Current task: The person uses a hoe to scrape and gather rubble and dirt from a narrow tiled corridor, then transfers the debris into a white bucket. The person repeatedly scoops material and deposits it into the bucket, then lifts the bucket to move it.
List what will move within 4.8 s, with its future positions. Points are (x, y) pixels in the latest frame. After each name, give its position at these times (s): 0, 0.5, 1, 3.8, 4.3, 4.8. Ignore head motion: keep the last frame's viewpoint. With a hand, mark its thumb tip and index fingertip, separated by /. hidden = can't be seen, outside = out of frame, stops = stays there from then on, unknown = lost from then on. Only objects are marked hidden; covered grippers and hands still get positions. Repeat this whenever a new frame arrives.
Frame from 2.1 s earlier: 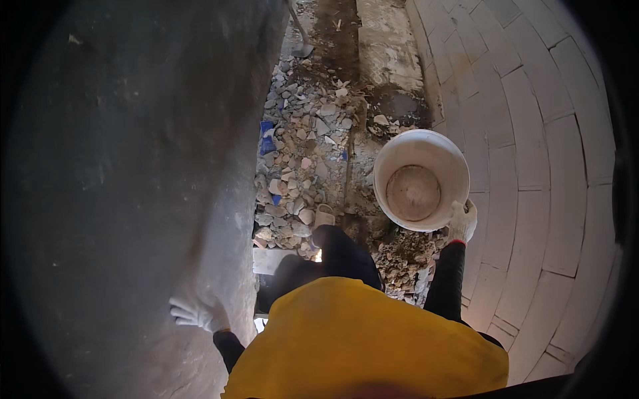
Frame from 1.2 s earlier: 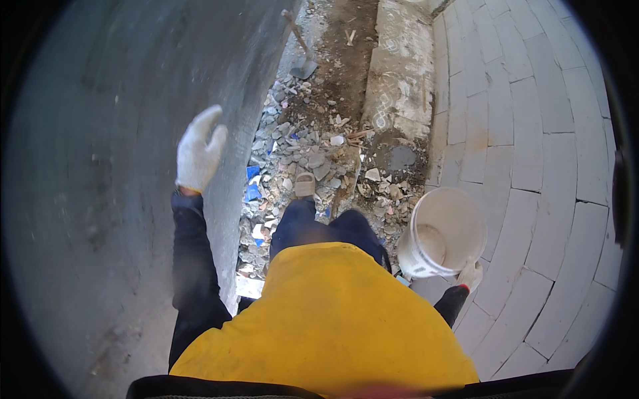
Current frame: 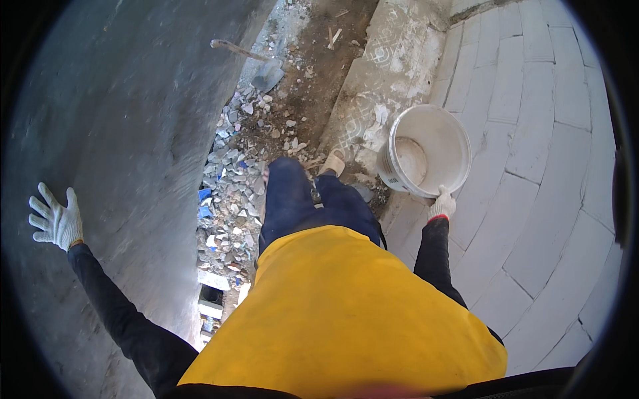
white plastic paint bucket: (424, 152) (445, 131) (449, 113) (376, 102) (373, 109) (372, 107)
left hand: (62, 193)/(41, 182) (74, 165)/(44, 199) (80, 168)/(50, 213) unknown
right hand: (442, 185)/(442, 187) (468, 159)/(467, 161) (469, 133)/(467, 135) (350, 118)/(360, 109) (357, 131)/(360, 130) (329, 152)/(334, 143)

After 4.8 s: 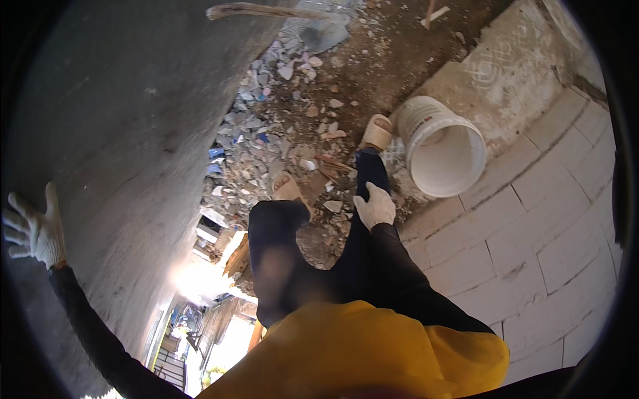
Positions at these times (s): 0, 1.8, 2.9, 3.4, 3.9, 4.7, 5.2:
wooden-handled hoe: (283, 13) (261, 112) (264, 221) (339, 388) (369, 228) (315, 114) (260, 156)
right hand: (359, 199)/(372, 183) (289, 112)/(288, 114) (311, 156)/(315, 159) (433, 261)/(424, 257) (396, 195)/(395, 194) (330, 95)/(332, 100) (285, 161)/(289, 159)

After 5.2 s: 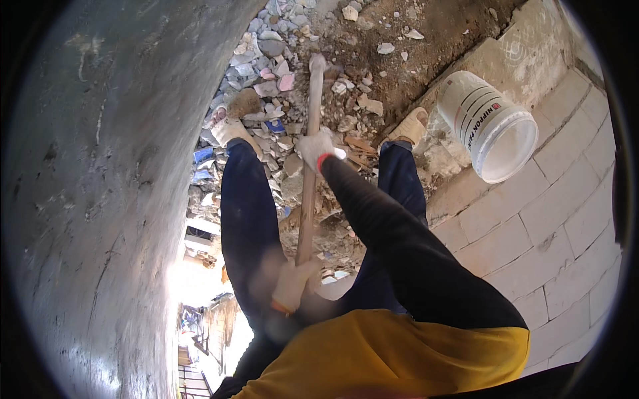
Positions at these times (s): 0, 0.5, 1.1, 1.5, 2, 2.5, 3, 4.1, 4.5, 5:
wooden-handled hoe: (310, 160) (334, 186) (480, 269) (530, 342) (474, 216) (458, 110) (386, 104) (394, 221) (508, 322) (489, 262)
left hand: (318, 263)/(318, 269) (352, 285)/(354, 291) (469, 376)/(477, 370) outside (364, 259)/(359, 244) (400, 199)/(387, 191) (363, 187)/(349, 185) (400, 315)/(418, 312) outside (396, 336)/(398, 304)
right hand: (306, 152)/(310, 150) (315, 155)/(318, 158) (462, 161)/(456, 167) (550, 249)/(541, 246) (490, 192)/(487, 191) (461, 85)/(460, 90) (382, 78)/(382, 81) (368, 146)/(372, 153) (520, 226)/(507, 229) (510, 222)/(509, 220)

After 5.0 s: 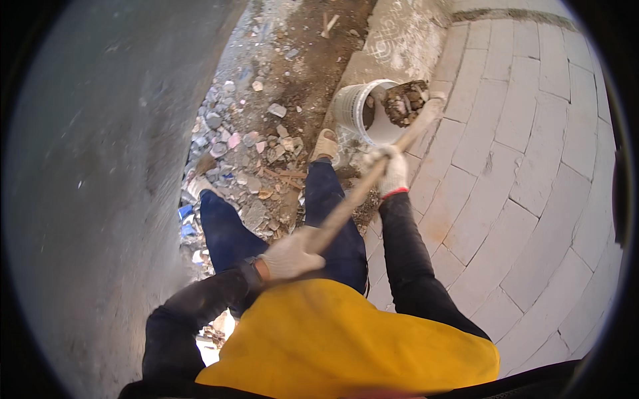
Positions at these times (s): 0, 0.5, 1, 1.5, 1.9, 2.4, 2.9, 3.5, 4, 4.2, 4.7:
wooden-handled hoe: (374, 175) (347, 129) (289, 156) (263, 208) (280, 194) (347, 184) (455, 194) (365, 133) (289, 182) (286, 196) (284, 204)
left hand: (322, 259)/(316, 236) (320, 207)/(312, 202) (305, 216)/(300, 222) (278, 251)/(280, 259) (289, 239)/(297, 243) (374, 241)/(390, 257) (471, 325)/(461, 315) (323, 208)/(317, 204) (298, 236)/(289, 244) (285, 251)/(274, 256) (284, 241)/(293, 245)
right hand: (385, 145)/(385, 146) (341, 108)/(343, 114) (281, 148)/(283, 151) (257, 199)/(260, 200) (271, 180)/(273, 181) (327, 137)/(331, 145) (443, 126)/(437, 128) (362, 109)/(361, 116) (277, 175)/(281, 177) (280, 187)/(280, 189) (280, 186)/(283, 189)

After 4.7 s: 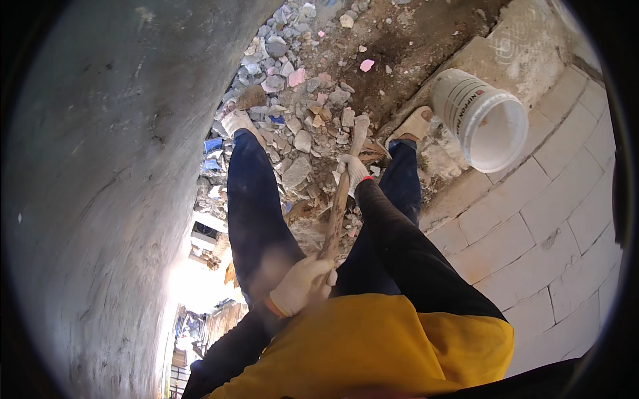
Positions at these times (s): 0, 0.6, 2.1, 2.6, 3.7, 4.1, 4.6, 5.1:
wooden-handled hoe: (341, 192) (473, 254) (328, 26) (274, 107) (457, 233) (520, 335) (473, 174) (346, 44)
left hand: (332, 262)/(339, 264) (458, 370)/(457, 373) (309, 97)/(298, 99) (271, 188)/(267, 194) (455, 380)/(450, 379) outside (354, 196)/(350, 182) (335, 129)/(328, 132)
right hand: (340, 156)/(342, 160) (464, 142)/(463, 156) outside/(331, 0) (275, 97)/(275, 91) (432, 131)/(431, 138) (546, 237)/(541, 239) (475, 153)/(472, 154) (341, 19)/(341, 28)

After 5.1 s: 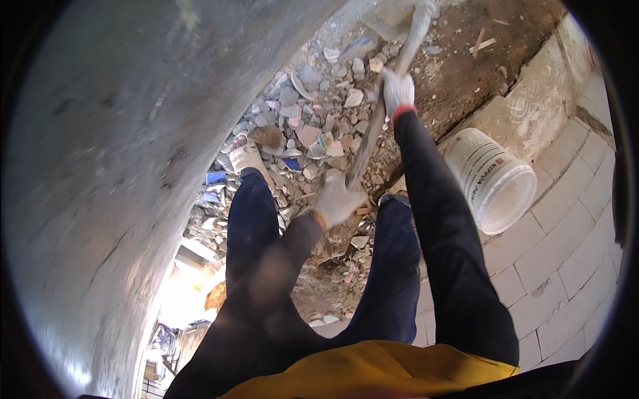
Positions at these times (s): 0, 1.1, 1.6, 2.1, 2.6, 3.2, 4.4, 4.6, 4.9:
wooden-handled hoe: (387, 100) (340, 216) (451, 311) (509, 369) (483, 256) (375, 143) (331, 217) (338, 226) (382, 251)
left hand: (363, 192)/(352, 192) (345, 309)/(351, 312) outside outside (373, 271)/(371, 258) (358, 219)/(345, 218) (323, 305)/(318, 310) (338, 307)/(337, 315) (376, 338)/(397, 344)
right hand: (384, 70)/(382, 78) (325, 170)/(328, 173) (434, 219)/(434, 227) (532, 298)/(528, 298) (486, 241)/(485, 244) (375, 111)/(381, 115) (323, 205)/(325, 206) (331, 192)/(330, 197) (364, 197)/(363, 199)

